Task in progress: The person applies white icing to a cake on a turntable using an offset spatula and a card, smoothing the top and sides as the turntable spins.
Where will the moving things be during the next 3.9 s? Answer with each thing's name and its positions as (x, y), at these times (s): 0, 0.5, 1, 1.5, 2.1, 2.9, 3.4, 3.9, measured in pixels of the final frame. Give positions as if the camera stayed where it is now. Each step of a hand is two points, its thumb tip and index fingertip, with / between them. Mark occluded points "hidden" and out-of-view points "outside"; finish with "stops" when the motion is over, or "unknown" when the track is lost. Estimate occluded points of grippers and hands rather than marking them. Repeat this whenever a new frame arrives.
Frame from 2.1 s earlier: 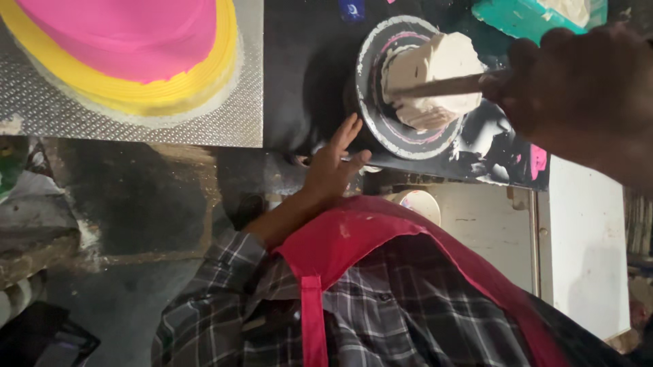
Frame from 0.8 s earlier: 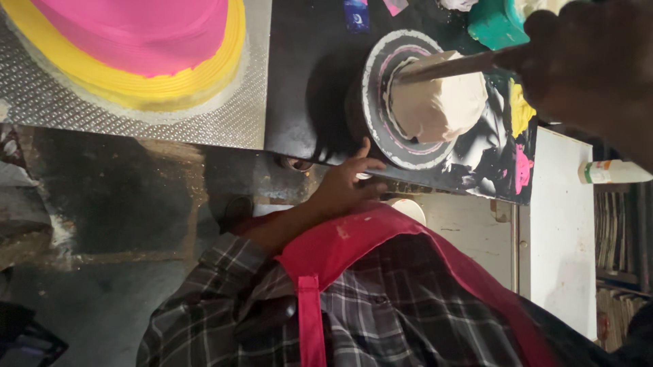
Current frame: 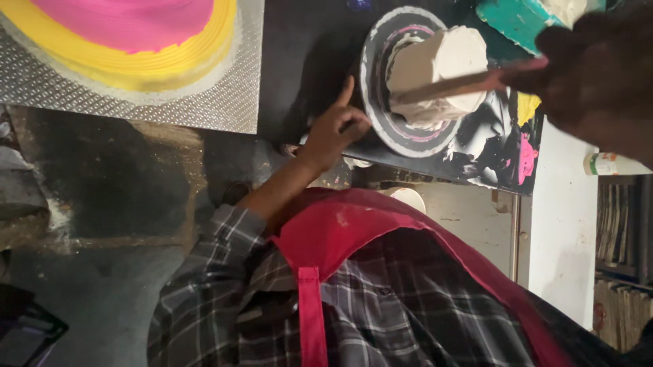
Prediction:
black-handled icing spatula: (477, 83) (475, 50) (472, 50) (485, 71) (483, 66) (476, 72) (484, 81) (499, 119)
round cake turntable: (414, 84) (412, 82) (407, 82) (412, 80) (411, 80) (405, 77) (410, 77) (395, 72)
white iced cake: (437, 75) (436, 72) (432, 70) (438, 69) (438, 73) (428, 70) (436, 67) (421, 66)
left hand: (367, 127)/(367, 127) (357, 145)/(360, 137) (362, 142)/(359, 137) (368, 140)/(365, 134) (359, 135)/(359, 139) (361, 105)/(349, 117) (353, 86)/(346, 103) (345, 105)/(334, 118)
right hand: (584, 43)/(583, 64) (557, 50)/(558, 65) (551, 46)/(550, 59) (549, 45)/(547, 56) (549, 48)/(544, 56) (563, 73)/(567, 78) (600, 70)/(611, 89) (572, 112)/(572, 112)

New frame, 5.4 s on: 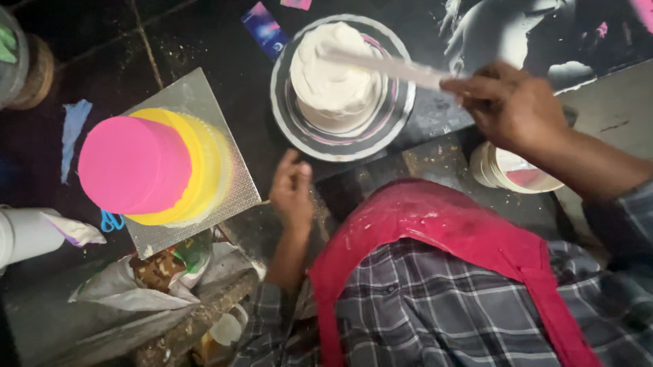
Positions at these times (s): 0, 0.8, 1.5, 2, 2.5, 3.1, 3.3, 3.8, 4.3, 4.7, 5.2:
black-handled icing spatula: (413, 73) (427, 95) (422, 98) (429, 117) (411, 125) (519, 104) (436, 124) (483, 119) (451, 70) (433, 74) (405, 97)
round cake turntable: (343, 89) (335, 105) (347, 96) (351, 100) (344, 100) (327, 102) (327, 102) (338, 93) (345, 95) (348, 96) (353, 97)
white iced cake: (335, 76) (334, 93) (341, 84) (350, 89) (338, 84) (319, 94) (319, 94) (336, 77) (345, 79) (351, 82) (355, 81)
left hand: (315, 174)/(314, 170) (309, 189)/(311, 178) (320, 192)/(327, 191) (322, 188)/(326, 185) (337, 207)/(342, 202) (292, 212)/(297, 208) (271, 174)/(273, 166) (318, 173)/(275, 156) (326, 178)/(286, 154) (331, 180)/(290, 154) (336, 180)/(293, 152)
right hand: (460, 107)/(445, 93) (477, 137)/(461, 117) (466, 129)/(455, 111) (476, 149)/(462, 129) (486, 177)/(468, 142) (531, 149)/(532, 133) (469, 166)/(467, 146) (508, 152)/(504, 147) (506, 121)/(504, 93) (482, 118)/(479, 91) (467, 142)/(457, 116)

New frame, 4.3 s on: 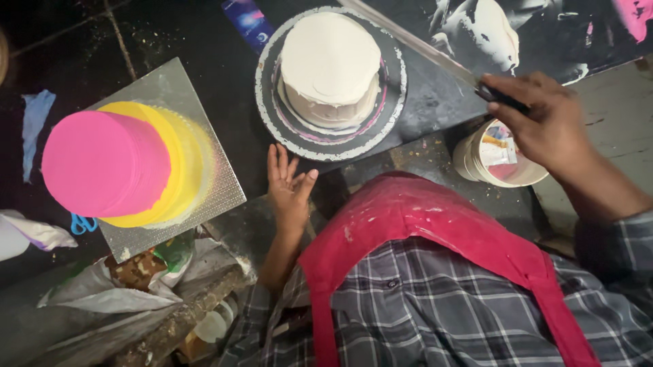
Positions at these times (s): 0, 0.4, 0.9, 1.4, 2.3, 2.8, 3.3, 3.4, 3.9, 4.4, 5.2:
black-handled icing spatula: (439, 57) (420, 62) (392, 86) (387, 124) (393, 99) (447, 63) (576, 85) (540, 81) (503, 71) (468, 63) (390, 93)
white iced cake: (331, 68) (336, 71) (340, 70) (340, 70) (342, 70) (342, 74) (328, 74) stops
left hand: (313, 172)/(272, 147) (319, 173)/(276, 147) (323, 173)/(278, 145) (321, 175)/(278, 147) (325, 173)/(283, 145) (323, 176)/(282, 148) (312, 192)/(298, 171) (288, 178)/(277, 167) (263, 154)/(251, 143) (297, 181)/(271, 149) (299, 181)/(273, 145)
right hand: (494, 110)/(492, 80) (470, 107)/(467, 79) (455, 131)/(445, 105) (456, 155)/(444, 128) (452, 142)/(441, 116) (490, 116)/(484, 88) (561, 134)/(568, 121) (533, 125)/(536, 114) (501, 125)/(507, 107) (512, 115)/(517, 91) (451, 138)/(443, 106)

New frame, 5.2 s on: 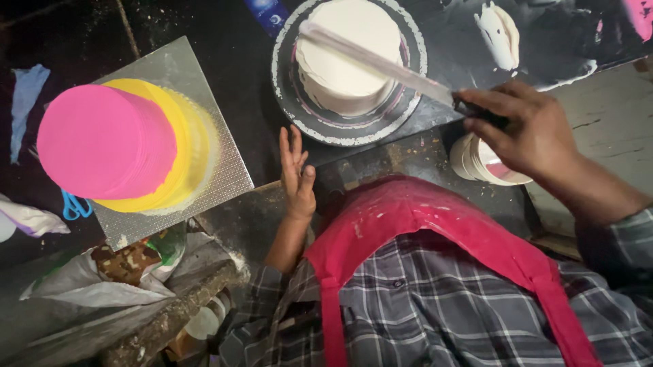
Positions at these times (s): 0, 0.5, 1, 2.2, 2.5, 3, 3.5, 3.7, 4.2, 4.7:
black-handled icing spatula: (408, 77) (476, 54) (465, 57) (465, 57) (474, 57) (488, 85) (486, 131) (458, 135) (482, 76) (553, 79)
blue plastic card: (268, 14) (268, 14) (268, 14) (273, 147) (276, 169) (392, 156) (426, 96) (420, 101) (420, 113) (438, 127)
left hand: (309, 167)/(280, 130) (324, 179)/(294, 136) (266, 142)/(252, 128) (290, 186)/(289, 177) (259, 215)/(258, 208) (309, 221)/(313, 210) (394, 139)/(401, 129) (388, 140)/(395, 131) (390, 146)/(391, 142) (402, 177)/(399, 174)
right hand: (466, 125)/(462, 93) (496, 113)/(501, 86) (431, 126)/(431, 91) (434, 126)/(442, 94) (481, 114)/(488, 75) (502, 157)/(505, 140) (495, 189)/(499, 171) (466, 181)/(468, 159) (472, 129)/(479, 100) (452, 142)/(451, 120)

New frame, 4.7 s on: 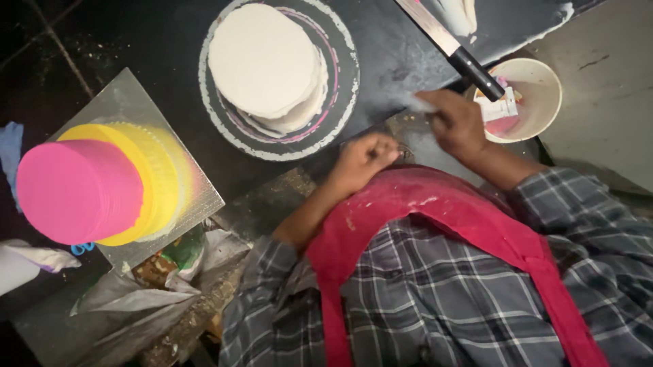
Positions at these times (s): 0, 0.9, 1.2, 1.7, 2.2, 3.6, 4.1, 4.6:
round cake turntable: (279, 77) (307, 66) (341, 64) (352, 65) (371, 50) (374, 49) (379, 47) (377, 52)
white iced cake: (265, 66) (295, 53) (338, 55) (360, 52) (379, 37) (385, 35) (396, 27) (388, 33)
blue plastic card: (408, 102) (457, 29) (419, 28) (421, 38) (424, 35) (444, 43) (439, 40) (432, 57)
left hand: (387, 156)/(384, 153) (261, 144)/(252, 133) (285, 161)/(284, 148) (284, 148)/(287, 137) (284, 143)/(297, 147) (276, 129)/(283, 128) (292, 135)/(291, 126) (302, 130)/(300, 116)
right hand: (432, 113)/(425, 90) (453, 44)/(453, 42) (438, 36)/(428, 21) (432, 41)/(417, 19) (426, 49)/(413, 26) (425, 62)/(424, 37) (419, 68)/(417, 41) (411, 72)/(407, 43)

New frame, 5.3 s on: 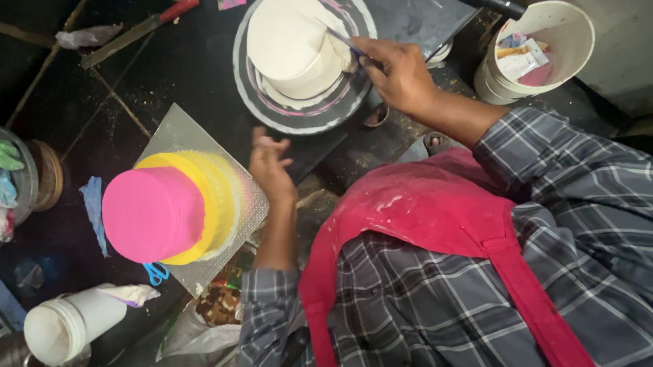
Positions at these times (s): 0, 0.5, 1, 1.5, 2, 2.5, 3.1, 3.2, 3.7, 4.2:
blue plastic card: (345, 42) (342, 46) (344, 50) (351, 54) (353, 50) (345, 44) stops
left hand: (281, 144)/(295, 147) (307, 160)/(310, 150) (284, 154)/(290, 142) (301, 162)/(315, 164) (286, 158)/(282, 135) (289, 155)/(291, 142) (294, 157)/(309, 155) (277, 154)/(282, 142) (301, 157)/(302, 151) (286, 149)/(282, 135)
right hand: (368, 65)/(353, 38) (364, 66)/(349, 43) (364, 69)/(349, 46) (369, 73)/(354, 48) (372, 70)/(356, 44) (365, 72)/(351, 44) (365, 70)/(355, 43) (365, 69)/(356, 40) (353, 67)/(345, 38) (358, 71)/(347, 42)

